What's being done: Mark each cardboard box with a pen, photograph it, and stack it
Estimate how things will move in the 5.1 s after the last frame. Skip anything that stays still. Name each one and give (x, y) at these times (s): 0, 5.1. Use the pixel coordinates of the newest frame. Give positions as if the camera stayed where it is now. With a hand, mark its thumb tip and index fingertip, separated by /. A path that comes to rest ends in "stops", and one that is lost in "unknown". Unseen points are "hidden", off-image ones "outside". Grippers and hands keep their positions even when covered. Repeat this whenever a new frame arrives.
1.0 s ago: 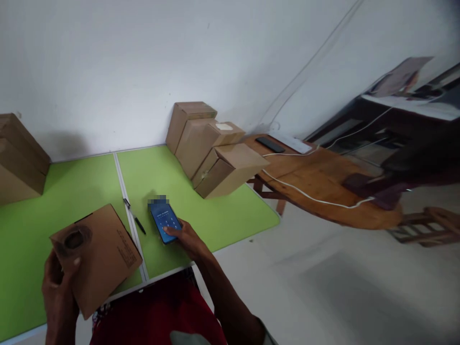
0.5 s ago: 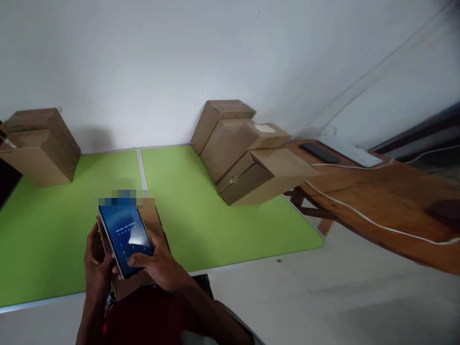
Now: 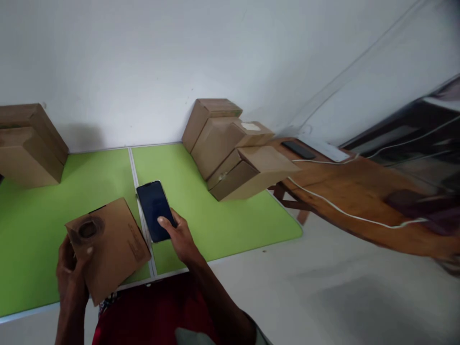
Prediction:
flat printed cardboard box: (108, 249) (22, 177)
small cardboard box with torn corner: (252, 172) (95, 226)
smartphone: (156, 211) (175, 211)
left hand: (93, 243)/(75, 231) outside/(32, 208)
right hand: (156, 216)/(154, 215) (151, 248)/(129, 200)

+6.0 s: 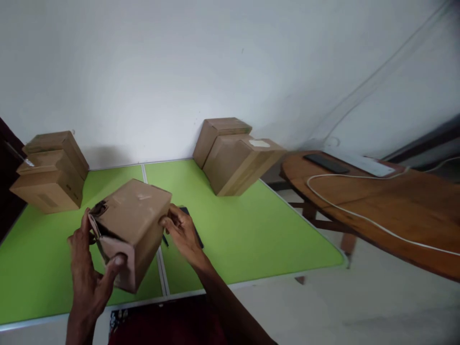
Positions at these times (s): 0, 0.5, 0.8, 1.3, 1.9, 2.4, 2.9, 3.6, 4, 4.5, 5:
small cardboard box with torn corner: (131, 233) (129, 227) (136, 224) (130, 240) (130, 243) (129, 243) (130, 247) (132, 248) stops
black and silver pen: (165, 240) (165, 240) (165, 240) (165, 240) hidden hidden (157, 216) (178, 226) (201, 210) (155, 215) (163, 217)
left hand: (118, 253)/(86, 213) (121, 235)/(101, 207) (113, 235)/(110, 210) (124, 230)/(119, 214) (130, 216)/(120, 210) (127, 219)/(117, 216) (121, 224)/(118, 220) (114, 222)/(121, 218) stops
right hand: (157, 215)/(155, 218) (162, 218)/(149, 222) (150, 251)/(149, 238) (171, 235)/(169, 238) (146, 216)/(138, 209) (155, 210)/(148, 205) (162, 230)/(161, 230) (144, 232)/(138, 230) (176, 214)/(172, 224) (152, 225)/(154, 223) (177, 242)/(190, 227)

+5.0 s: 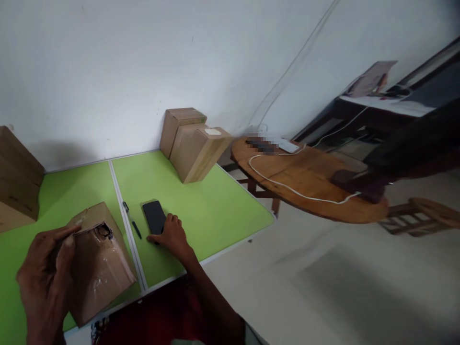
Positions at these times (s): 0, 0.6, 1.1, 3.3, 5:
small cardboard box with torn corner: (98, 264) (98, 264) (83, 261) (79, 228) outside
smartphone: (156, 219) (171, 236) (123, 273) (166, 210) (166, 210)
left hand: (71, 238)/(78, 231) (71, 237)/(76, 232) (69, 241)/(78, 233) (19, 218)/(60, 207) outside
right hand: (151, 239)/(162, 221) (169, 247)/(154, 230) (155, 253)/(116, 261) (121, 246)/(125, 212) outside/(8, 252)

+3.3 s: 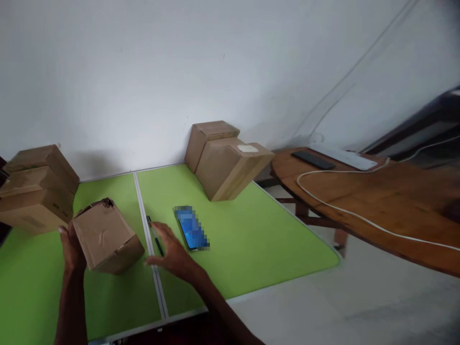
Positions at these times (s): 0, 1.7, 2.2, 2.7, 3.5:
small cardboard box with torn corner: (106, 237) (4, 255) hidden hidden hidden
tall cardboard box with white label: (237, 172) (237, 172) (237, 172) (237, 172) (200, 172)
left hand: (62, 223)/(91, 214) (27, 262)/outside unknown
right hand: (143, 259)/(148, 225) (39, 293)/(50, 249) (263, 183)/(267, 176) (247, 177)/(234, 175) (191, 201)/(191, 181)

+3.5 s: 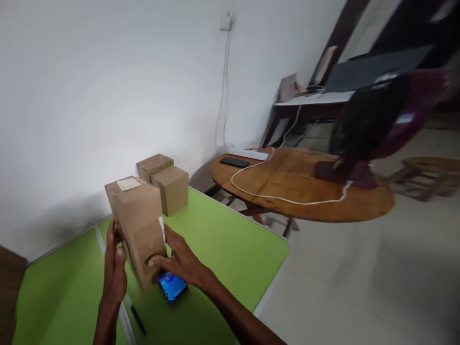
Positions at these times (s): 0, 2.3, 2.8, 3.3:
tall cardboard box with white label: (138, 230) outside outside (92, 325)
left hand: (120, 241)/(116, 218) outside unknown
right hand: (144, 261)/(143, 233) outside/(89, 327) outside/(87, 314) (113, 319)/(111, 293)

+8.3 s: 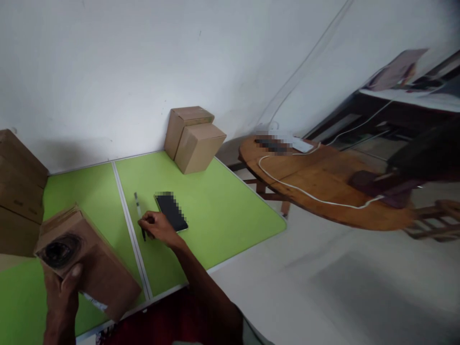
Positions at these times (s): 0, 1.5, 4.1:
tall cardboard box with white label: (86, 265) (102, 279) (83, 277)
smartphone: (171, 211) (171, 211) (144, 226)
black and silver pen: (140, 216) (151, 195) hidden
left hand: (78, 257)/(64, 236) (89, 260)/(70, 236) (66, 260)/(60, 248)
right hand: (137, 219)/(143, 225) (147, 202)/(149, 208) (156, 222)/(142, 228)

